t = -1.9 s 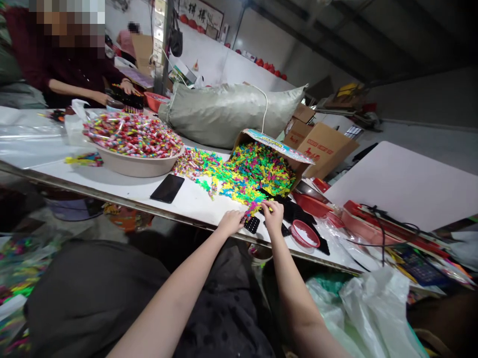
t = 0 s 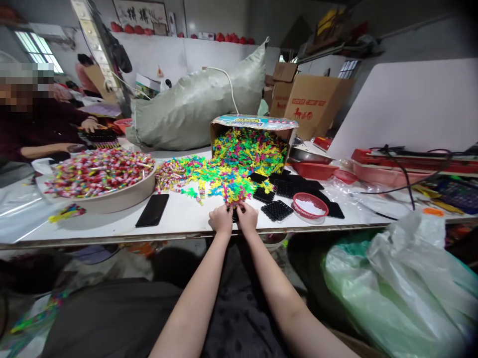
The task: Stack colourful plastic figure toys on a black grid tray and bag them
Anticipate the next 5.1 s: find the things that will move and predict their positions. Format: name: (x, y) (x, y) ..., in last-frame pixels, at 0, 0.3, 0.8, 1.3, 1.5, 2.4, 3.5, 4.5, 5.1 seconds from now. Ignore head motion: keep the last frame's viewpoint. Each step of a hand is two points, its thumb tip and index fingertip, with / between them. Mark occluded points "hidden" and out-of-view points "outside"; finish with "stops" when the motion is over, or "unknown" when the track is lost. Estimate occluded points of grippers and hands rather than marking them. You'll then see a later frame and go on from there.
right hand: (239, 206)/(238, 203) (237, 207)/(235, 202) (236, 208)/(235, 201) (235, 208)/(234, 201) (235, 208)/(234, 200) (236, 204)/(235, 198) (234, 187)/(237, 189) (248, 198)/(246, 197) (229, 179)/(230, 168)

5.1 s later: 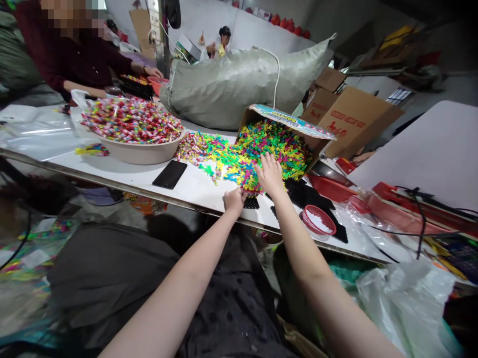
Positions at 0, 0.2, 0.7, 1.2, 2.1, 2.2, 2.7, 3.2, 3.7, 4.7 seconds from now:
black grid tray with toys: (251, 203) (251, 204) (249, 202) (248, 199) (258, 206) (261, 208) (256, 212) (257, 209) (259, 208) (247, 202)
green figure toy: hidden hidden hidden hidden (281, 202) (283, 205) (267, 202) (265, 200) (265, 197) hidden
left hand: (246, 193)/(243, 194) (246, 193)/(243, 194) (240, 194)/(237, 191) (212, 181)/(211, 180) (257, 227)/(257, 215) (261, 233)/(263, 219) (255, 236)/(259, 221) (255, 236)/(258, 222) (257, 236)/(260, 221) (237, 203)/(235, 200)
right hand: (256, 168)/(259, 158) (251, 171)/(250, 165) (260, 167)/(257, 163) (257, 206)/(250, 205) (264, 214)/(265, 212) (267, 214)/(268, 212) (260, 210)/(258, 211) (258, 209)/(257, 210) (258, 209)/(258, 210) (247, 216)/(244, 208)

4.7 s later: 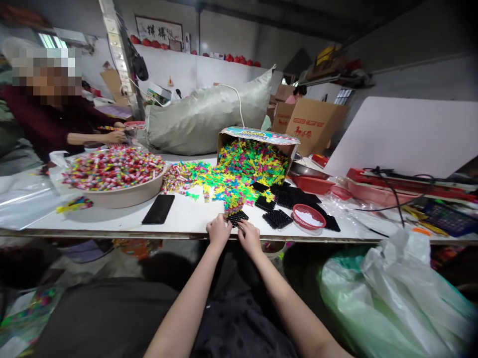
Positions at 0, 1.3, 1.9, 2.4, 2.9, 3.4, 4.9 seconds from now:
black grid tray with toys: (237, 218) (231, 220) (232, 222) (234, 219) (228, 218) (220, 218) (218, 219)
left hand: (229, 221)/(226, 218) (228, 214)/(226, 216) (229, 215)/(226, 215) (228, 217)/(226, 216) (219, 215)/(217, 215) (211, 213)/(209, 214) unknown
right hand: (240, 230)/(237, 224) (234, 208)/(232, 210) (234, 218)/(233, 220) (234, 223)/(233, 223) (226, 229)/(222, 223) (245, 204)/(241, 202) unknown

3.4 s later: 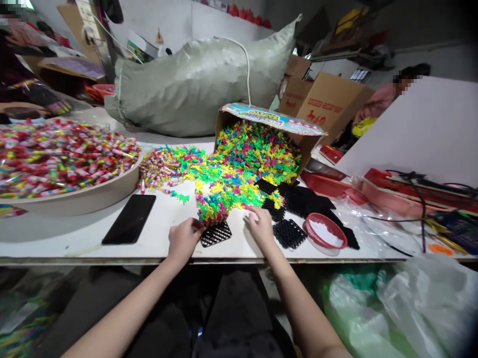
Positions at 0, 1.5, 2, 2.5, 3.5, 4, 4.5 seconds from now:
yellow figure toy with pink stem: hidden hidden hidden hidden (253, 233) (245, 217) (243, 217)
yellow figure toy with blue collar: hidden hidden hidden hidden (185, 164) (156, 166) (164, 168)

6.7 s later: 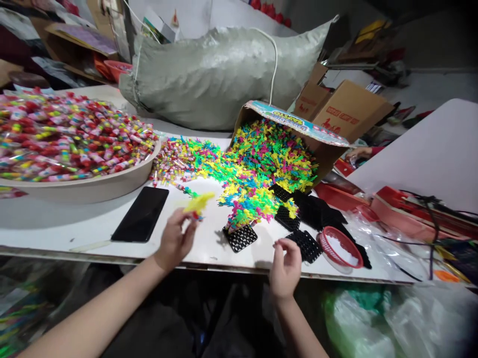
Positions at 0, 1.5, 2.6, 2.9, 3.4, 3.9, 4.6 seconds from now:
yellow figure toy with blue collar: hidden (290, 216) (280, 211) (278, 212) (247, 220) (283, 212) (262, 211)
right hand: (272, 243)/(273, 237) (262, 232)/(266, 232) (249, 227)/(251, 228) (252, 227)/(254, 227) (246, 253)/(249, 249) (260, 229)/(261, 226) (250, 227)/(250, 226)

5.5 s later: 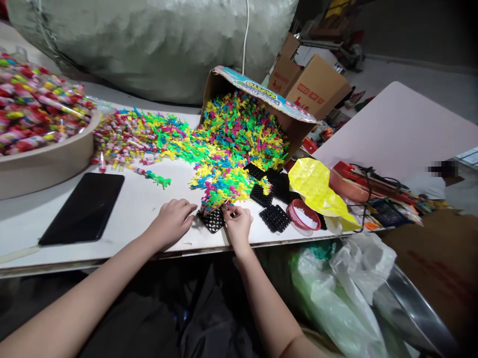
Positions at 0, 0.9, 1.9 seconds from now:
right hand: (226, 210)/(227, 214) (225, 207)/(229, 212) (248, 192)/(247, 192)

